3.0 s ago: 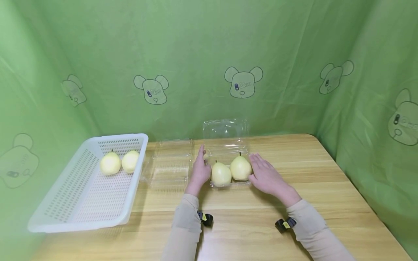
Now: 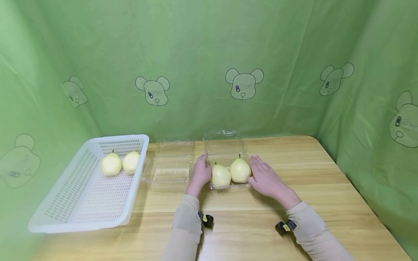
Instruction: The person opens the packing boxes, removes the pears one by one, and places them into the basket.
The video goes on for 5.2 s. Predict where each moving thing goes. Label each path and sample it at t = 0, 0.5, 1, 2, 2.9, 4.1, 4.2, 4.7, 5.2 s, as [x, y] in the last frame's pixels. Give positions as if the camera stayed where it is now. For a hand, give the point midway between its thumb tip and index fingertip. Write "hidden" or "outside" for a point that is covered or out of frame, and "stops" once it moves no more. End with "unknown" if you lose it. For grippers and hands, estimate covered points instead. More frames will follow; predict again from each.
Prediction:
left hand: [218, 158] [218, 158] [218, 158] [218, 159] [217, 158] [227, 161] [229, 162] [234, 168] [236, 172]

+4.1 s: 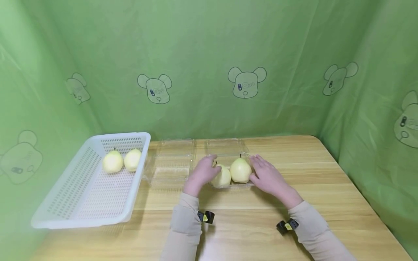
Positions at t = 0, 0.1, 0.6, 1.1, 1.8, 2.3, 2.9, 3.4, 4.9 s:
pale yellow pear: [222, 176] [222, 176] [222, 176] [223, 175] [222, 174] [222, 174] [223, 174] [222, 170] [223, 163]
left hand: [229, 160] [230, 161] [235, 167] [237, 171] [239, 172] [239, 172] [241, 172] [241, 168] [240, 161]

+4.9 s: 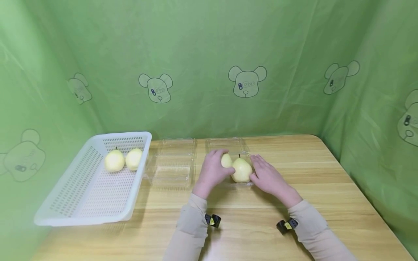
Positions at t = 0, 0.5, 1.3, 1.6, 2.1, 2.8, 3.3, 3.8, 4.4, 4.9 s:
pale yellow pear: [223, 162] [220, 158] [207, 153] [201, 153] [191, 151] [173, 146] [164, 139] [153, 136] [135, 137] [126, 138]
left hand: [241, 159] [238, 155] [224, 149] [218, 150] [208, 148] [191, 142] [182, 136] [172, 133] [153, 134] [146, 135]

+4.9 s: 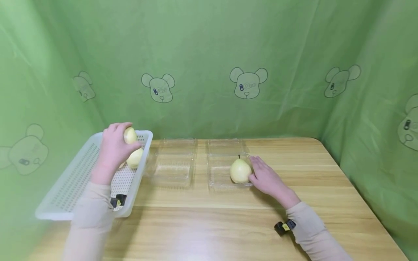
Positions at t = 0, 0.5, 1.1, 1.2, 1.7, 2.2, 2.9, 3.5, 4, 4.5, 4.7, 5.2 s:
pale yellow pear: [127, 136] [120, 141] [112, 144] [110, 145] [106, 149] [103, 153] [99, 159] [100, 161] [101, 163] [102, 165] stops
left hand: [147, 134] [138, 138] [130, 140] [129, 140] [124, 141] [121, 143] [117, 148] [118, 151] [118, 153] [118, 155] [119, 156] [120, 159]

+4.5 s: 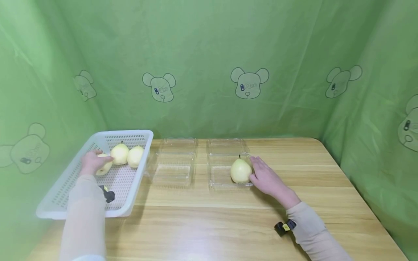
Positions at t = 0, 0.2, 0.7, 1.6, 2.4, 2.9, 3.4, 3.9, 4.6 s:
pale yellow pear: [103, 164] [103, 165] [104, 166] [105, 169] [107, 172] stops
left hand: [119, 155] [119, 155] [120, 158] [122, 159] [122, 157] [122, 156] [120, 153] [117, 148] [108, 139]

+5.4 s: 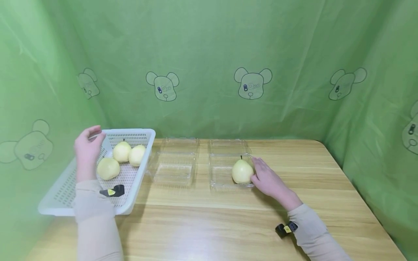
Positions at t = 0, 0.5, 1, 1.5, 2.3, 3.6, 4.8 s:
left hand: [114, 128] [126, 128] [144, 132] [167, 135] [209, 137] [244, 154] [250, 163]

